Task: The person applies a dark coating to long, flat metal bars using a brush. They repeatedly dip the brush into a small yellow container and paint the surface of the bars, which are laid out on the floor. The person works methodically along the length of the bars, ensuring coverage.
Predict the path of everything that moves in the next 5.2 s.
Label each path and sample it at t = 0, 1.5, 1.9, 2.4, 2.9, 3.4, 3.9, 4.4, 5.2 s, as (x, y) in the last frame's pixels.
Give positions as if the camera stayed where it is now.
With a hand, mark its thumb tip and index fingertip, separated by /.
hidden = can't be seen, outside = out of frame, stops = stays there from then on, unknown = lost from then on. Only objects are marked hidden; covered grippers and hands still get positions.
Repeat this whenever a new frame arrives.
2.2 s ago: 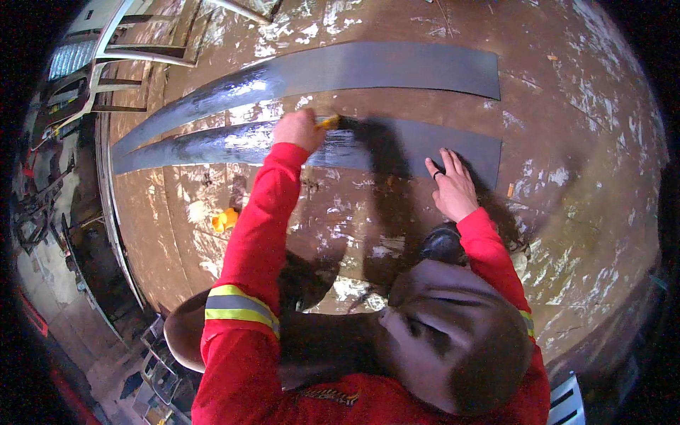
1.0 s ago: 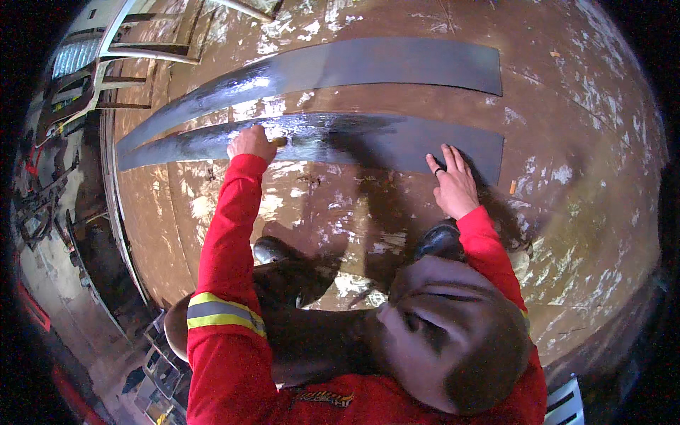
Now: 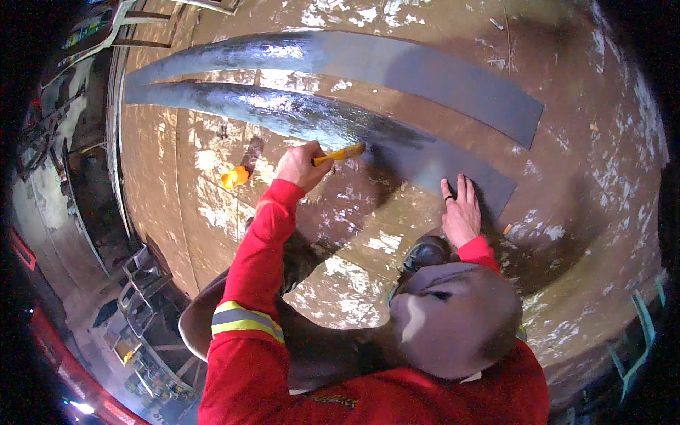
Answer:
yellow-handled paintbrush: (340, 155) (254, 195) (291, 213) (307, 207) (282, 219) (252, 227) (344, 180) (411, 149) (471, 186)
left hand: (330, 161)/(320, 158) (251, 199)/(247, 196) (289, 217)/(285, 212) (301, 218)/(300, 213) (267, 227)/(265, 228) (239, 248)/(243, 240) (314, 196)/(315, 197) (396, 154)/(386, 148) (459, 199)/(455, 190)
right hand: (449, 213)/(447, 180) (283, 201)/(274, 180) (319, 214)/(309, 198) (321, 215)/(311, 185) (321, 213)/(311, 182) (378, 185)/(371, 170) (435, 184)/(457, 167) (497, 233)/(497, 209) (469, 231)/(473, 219)

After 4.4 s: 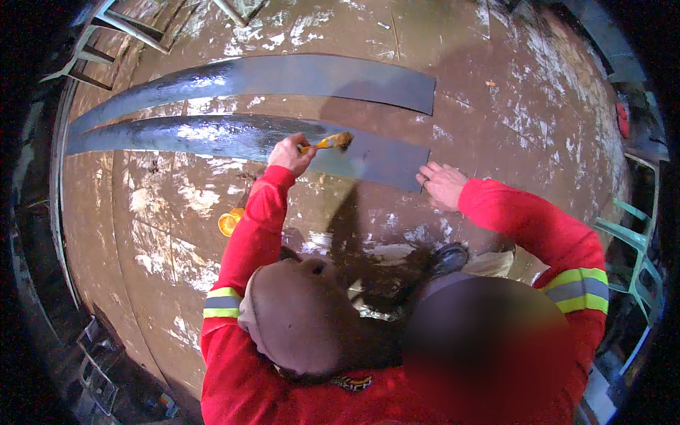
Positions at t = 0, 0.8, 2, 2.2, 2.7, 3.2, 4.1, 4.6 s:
yellow-handled paintbrush: (327, 142) (389, 161) (317, 137) (384, 149) (396, 151) (395, 147) (408, 159) (304, 136)
left hand: (314, 149)/(304, 147) (381, 176)/(375, 168) (311, 142)/(301, 135) (379, 155)/(370, 147) (387, 152)/(376, 144) (393, 150)/(381, 142) (404, 166)/(394, 155) (301, 134)/(287, 129)
right hand: (430, 201)/(422, 179) (402, 209)/(403, 199) (396, 216)/(396, 208) (395, 214)/(395, 195) (396, 213)/(396, 193) (396, 213)/(395, 197) (394, 213)/(392, 197) (399, 216)/(397, 199)

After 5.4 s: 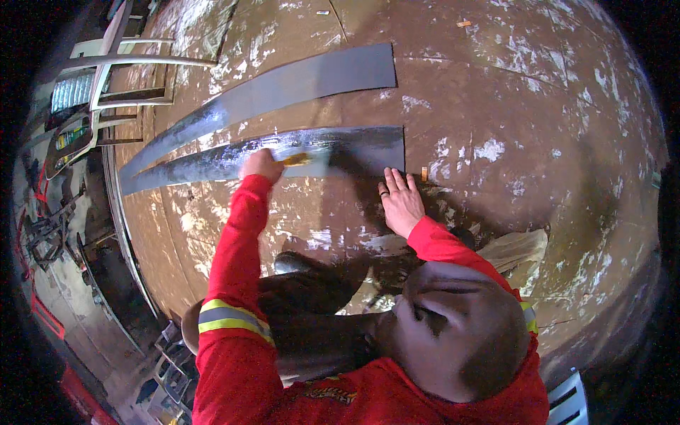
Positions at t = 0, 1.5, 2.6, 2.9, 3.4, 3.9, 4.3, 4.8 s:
yellow-handled paintbrush: (292, 160) (246, 229) (246, 234) (247, 238) (248, 243) (221, 243) (206, 199) (267, 184)
left hand: (287, 162)/(270, 161) (245, 237)/(243, 235) (244, 238)/(242, 237) (245, 242)/(244, 244) (243, 253)/(241, 257) (215, 260)/(217, 258) (187, 217)/(188, 218) (268, 196)/(259, 197)
right hand: (388, 200)/(384, 182) (274, 238)/(262, 213) (269, 240)/(252, 217) (270, 238)/(253, 216) (268, 238)/(252, 215) (285, 231)/(272, 217) (400, 156)/(398, 150) (416, 173)/(404, 166)

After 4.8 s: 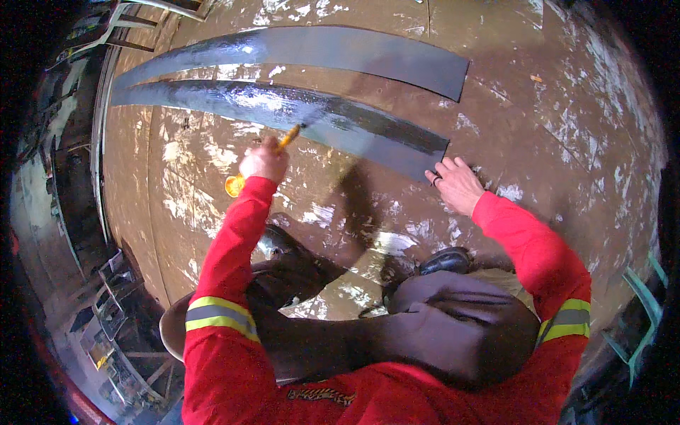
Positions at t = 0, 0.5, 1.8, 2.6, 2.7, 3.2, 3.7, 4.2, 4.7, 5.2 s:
yellow-handled paintbrush: (288, 138) (312, 144) (345, 158) (403, 177) (377, 160) (414, 186) (412, 189) (369, 148) (210, 201) (237, 182)
left hand: (285, 151)/(274, 149) (301, 151)/(293, 148) (339, 165)/(327, 161) (394, 186)/(382, 177) (367, 167)/(356, 161) (399, 198)/(396, 191) (392, 206)/(394, 203) (353, 161)/(347, 150) (204, 212)/(201, 207) (237, 194)/(235, 188)
right hand: (443, 186)/(434, 175) (443, 186)/(431, 172) (446, 175)/(438, 171) (452, 168)/(441, 164) (449, 167)/(439, 163) (449, 166)/(445, 163) (456, 174)/(443, 163) (463, 163)/(454, 142) (269, 196)/(266, 177) (271, 190)/(257, 171)

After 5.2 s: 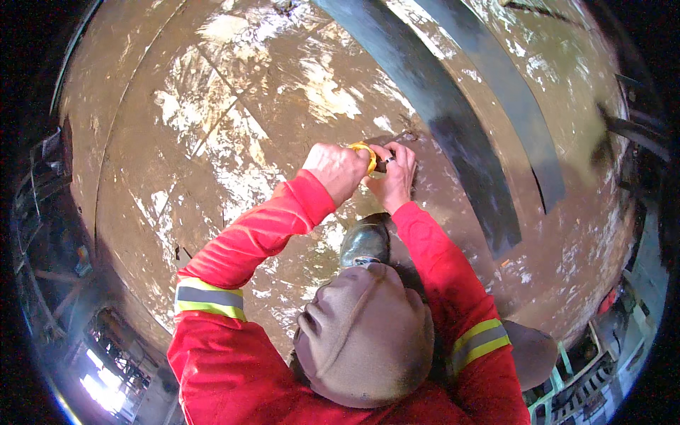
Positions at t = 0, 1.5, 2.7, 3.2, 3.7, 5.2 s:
yellow-handled paintbrush: (361, 155) (507, 244) (500, 245) (501, 245) (497, 257) (473, 227)
left hand: (352, 170)/(353, 161) (493, 247)/(500, 241) (485, 246)/(491, 246) (486, 247)/(491, 246) (485, 256)/(491, 254) (460, 229)/(465, 225)
right hand: (368, 177)/(373, 148) (484, 288)/(487, 277) (522, 244)/(518, 229) stops

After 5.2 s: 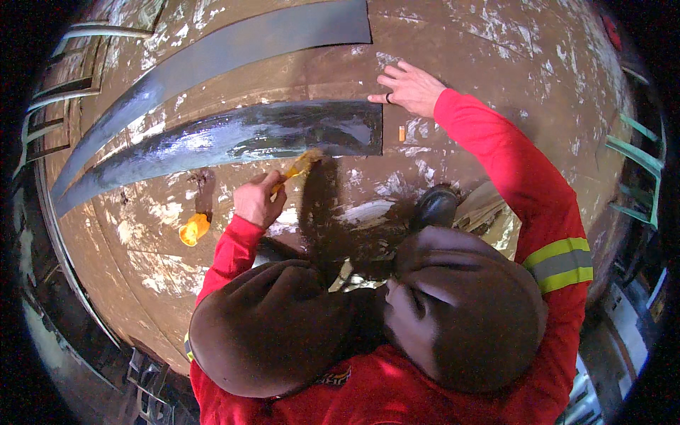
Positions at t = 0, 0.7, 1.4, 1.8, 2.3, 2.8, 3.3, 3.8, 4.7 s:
yellow-handled paintbrush: (296, 168) (337, 130) (310, 147) (225, 162) (209, 170) (226, 164) (205, 172) (255, 143) (258, 171)
left hand: (281, 188)/(280, 180) (321, 152)/(316, 146) (300, 167)/(300, 154) (231, 180)/(225, 179) (209, 187)/(203, 187) (215, 181)/(214, 182) (199, 181)/(192, 185) (257, 166)/(251, 165) (259, 185)/(250, 185)

